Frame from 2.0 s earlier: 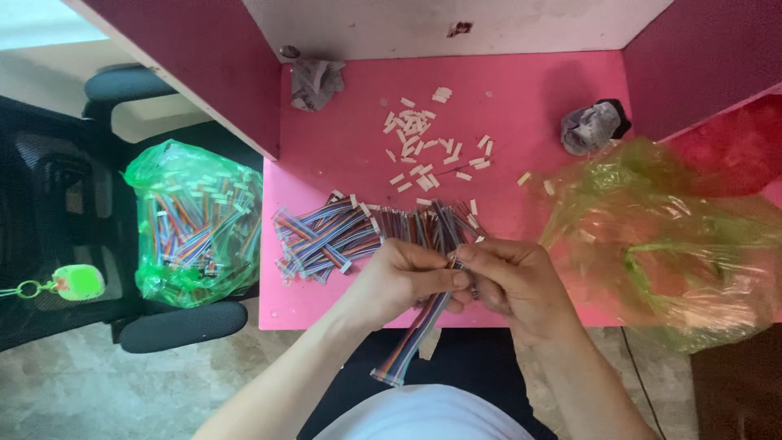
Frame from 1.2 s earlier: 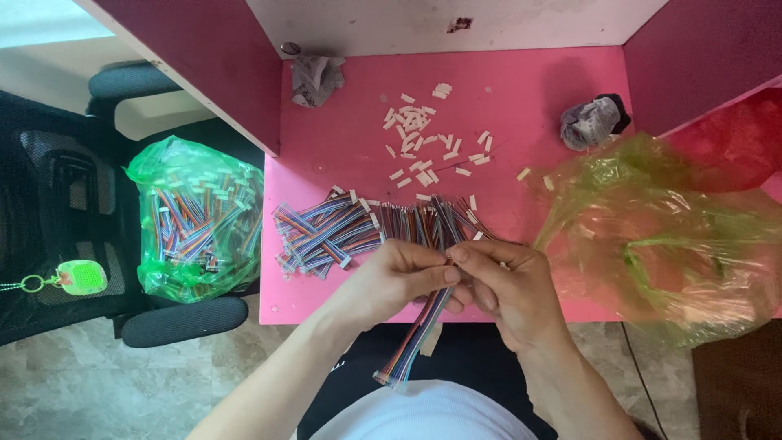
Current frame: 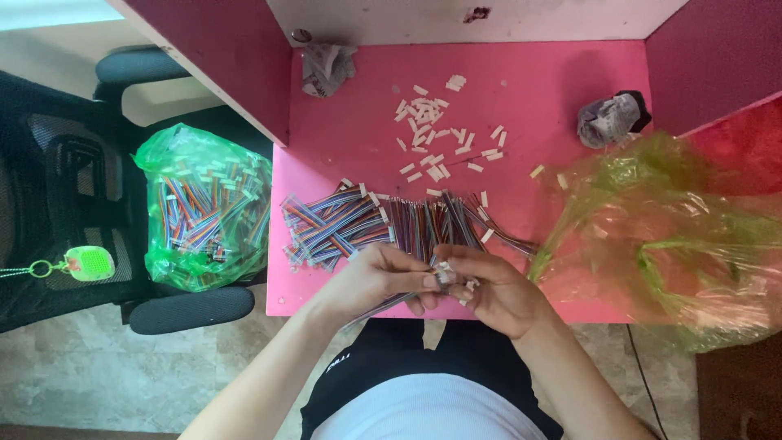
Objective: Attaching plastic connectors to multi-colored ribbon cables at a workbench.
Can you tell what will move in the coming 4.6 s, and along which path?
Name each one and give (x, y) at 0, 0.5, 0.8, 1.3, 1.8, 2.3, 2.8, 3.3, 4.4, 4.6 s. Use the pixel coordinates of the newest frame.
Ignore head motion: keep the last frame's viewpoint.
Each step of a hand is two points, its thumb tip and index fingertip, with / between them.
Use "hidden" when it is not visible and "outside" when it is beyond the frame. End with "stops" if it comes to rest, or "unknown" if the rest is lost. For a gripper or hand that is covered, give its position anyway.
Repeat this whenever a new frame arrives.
multi-colored ribbon cable: (391, 301) (392, 301) (393, 305) (395, 299) (388, 293) (389, 293) (386, 292) (389, 290) (396, 284) (398, 285)
small white plastic connector: (442, 265) (449, 261) (450, 276) (454, 269) (457, 272) (460, 275) (457, 274) (458, 274) (460, 267) (461, 265)
handful of white connectors: (469, 288) (476, 287) (475, 290) (475, 294) hidden hidden hidden (498, 273) (507, 271) (507, 271)
left hand: (431, 281)/(440, 286) (436, 279)/(448, 283) (440, 283)/(446, 289) (444, 280)/(450, 287) (443, 282)/(438, 291) (443, 284)/(440, 293) (443, 284)/(438, 293) (446, 285)/(440, 295) (449, 277)/(444, 286) (450, 276)/(444, 285)
right hand: (458, 261)/(441, 254) (463, 255)/(444, 252) (461, 266)/(458, 275) (468, 273)/(443, 262) (474, 271)/(460, 265) (476, 272)/(460, 265) (473, 273)/(457, 265) (472, 274)/(462, 266) (469, 272)/(463, 265) (468, 270)/(464, 260)

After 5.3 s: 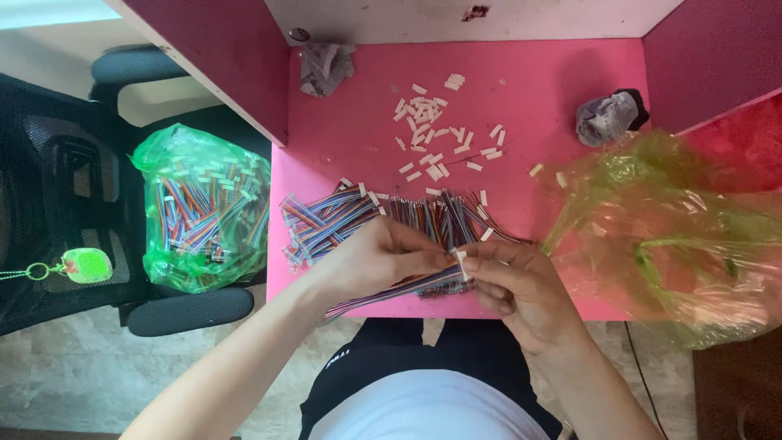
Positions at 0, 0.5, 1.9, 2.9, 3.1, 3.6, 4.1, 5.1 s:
multi-colored ribbon cable: (396, 291) (382, 303) (412, 257) (356, 240) (356, 240) (356, 240) hidden hidden
multi-colored ribbon cable: hidden hidden hidden hidden hidden (456, 240) (423, 242) (418, 304)
small white plastic connector: (463, 264) (457, 270) (453, 254) (389, 231) stops
handful of white connectors: (499, 267) (494, 268) (491, 261) (457, 285) (461, 283) (474, 300) (469, 299) hidden
left hand: (438, 264)/(445, 269) (431, 272)/(424, 282) (432, 265)/(424, 263) (427, 293)/(402, 288) (424, 285)/(411, 285) (452, 290)/(425, 276) (415, 209)/(433, 208) (457, 266)/(463, 273)
right hand: (472, 261)/(461, 257) (467, 271)/(456, 261) (459, 260)/(456, 251) (438, 280)/(439, 277) (441, 279)/(442, 280) (460, 276)/(464, 295) (433, 301)/(434, 319) (479, 238)/(482, 256)

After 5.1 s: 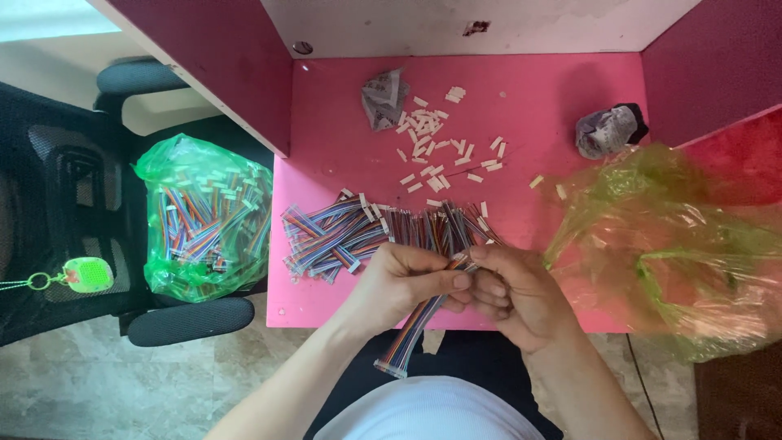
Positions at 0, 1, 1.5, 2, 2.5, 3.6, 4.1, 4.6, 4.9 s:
multi-colored ribbon cable: (422, 315) (415, 321) (405, 322) (399, 328) (398, 321) (389, 309) stops
left hand: (461, 278)/(467, 284) (451, 272)/(462, 280) (448, 279)/(458, 288) (443, 296)/(455, 302) (443, 289)/(455, 293) (444, 299)/(443, 311) stops
right hand: (482, 250)/(486, 268) (471, 253)/(450, 264) (473, 255)/(445, 269) (475, 269)/(452, 257) (470, 287)/(451, 279) (479, 289)/(458, 283) (473, 285)/(459, 274) stops

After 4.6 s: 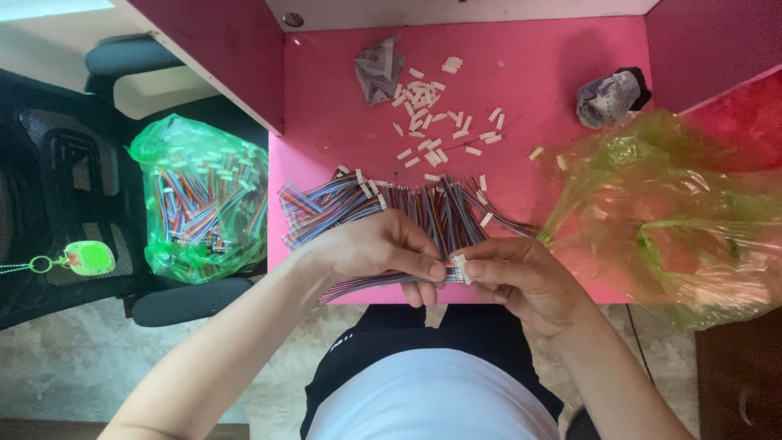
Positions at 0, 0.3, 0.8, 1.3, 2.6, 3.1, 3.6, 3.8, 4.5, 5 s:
multi-colored ribbon cable: (384, 281) (384, 284) (383, 281) (385, 282) (395, 288) (417, 251) (416, 254) (407, 253) (386, 253) (393, 246)
small white plastic connector: (462, 268) (460, 264) (457, 257) (459, 256) (454, 261) (457, 247) (452, 247) (456, 243) (456, 245) (462, 239)
left hand: (440, 273)/(438, 283) (444, 272)/(440, 284) (447, 271)/(438, 282) (446, 269)/(442, 283) (442, 270)/(436, 287) (438, 261)/(425, 274) (438, 260)/(427, 271) (439, 261)/(431, 233) (438, 264)/(444, 246) (433, 264)/(436, 247)
right hand: (475, 268)/(462, 259) (472, 263)/(458, 257) (470, 258)/(457, 250) (476, 257)/(460, 251) (457, 269)/(454, 260) (467, 252)/(462, 243) (460, 250)/(454, 246) (465, 243)/(459, 242) (465, 240)/(464, 244) (473, 236)/(468, 236)

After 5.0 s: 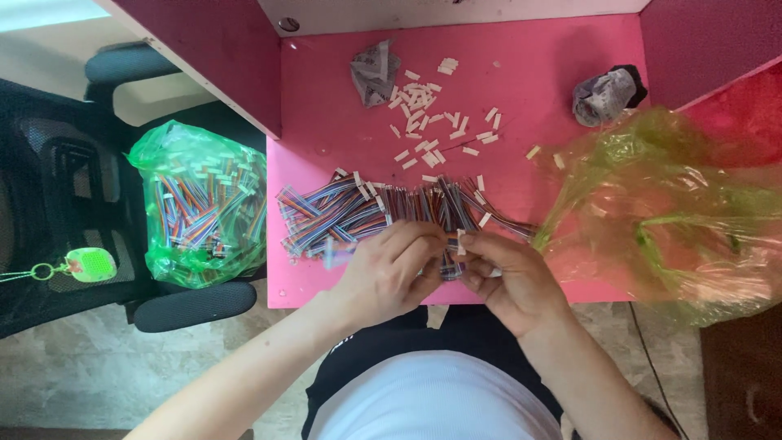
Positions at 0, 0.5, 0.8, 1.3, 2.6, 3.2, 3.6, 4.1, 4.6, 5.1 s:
multi-colored ribbon cable: (391, 251) (398, 247) (399, 248) (423, 252) (338, 216) stops
multi-colored ribbon cable: hidden hidden hidden hidden (459, 196) (432, 223) (429, 302) (422, 312) stops
small white plastic connector: (461, 242) (462, 243) (460, 243) (455, 250) (337, 173) stops
left hand: (431, 268)/(433, 251) (434, 264)/(436, 248) (439, 266)/(442, 253) (441, 258)/(433, 256) (448, 241)/(446, 250) (435, 215)/(449, 216) (461, 253)/(469, 260) (458, 257)/(468, 265) stops
right hand: (471, 239)/(466, 239) (471, 240)/(464, 238) (472, 241)/(464, 239) (460, 252)/(453, 246) (466, 265)/(454, 269) (451, 288)/(450, 300) (497, 218)/(488, 248) (484, 224)/(484, 256) (480, 220)/(468, 248) (476, 225)/(475, 242)

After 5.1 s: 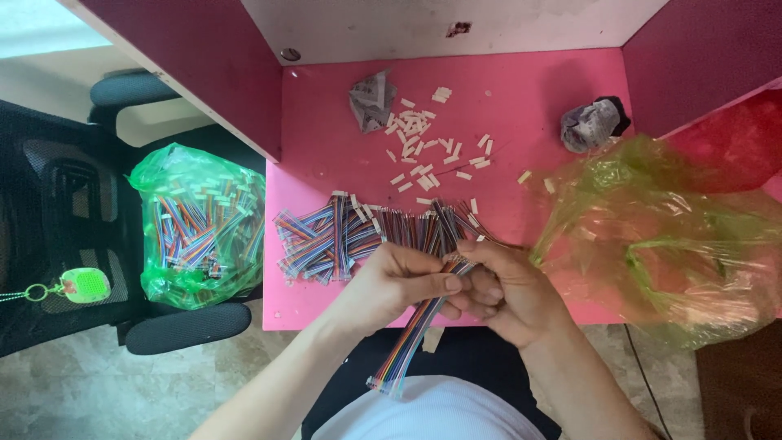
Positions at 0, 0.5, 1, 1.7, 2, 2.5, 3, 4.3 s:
multi-colored ribbon cable: (415, 328) (407, 329) (401, 313) (396, 326) (390, 332) (377, 317) stops
small white plastic connector: hidden hidden hidden (450, 277) (451, 298) stops
handful of white connectors: hidden hidden (492, 286) (484, 308) (482, 317) (499, 314) (499, 311) (489, 287)
left hand: (453, 282)/(461, 287) (449, 280)/(457, 287) (442, 264)/(449, 276) (439, 291)/(450, 298) (436, 304)/(445, 312) (432, 307)/(431, 318) stops
right hand: (471, 244)/(470, 261) (475, 242)/(462, 275) (490, 239)/(450, 235) (462, 289)/(441, 266) (460, 285)/(441, 292) (465, 298)/(449, 289) (468, 295)/(450, 285) (460, 299)/(449, 290)

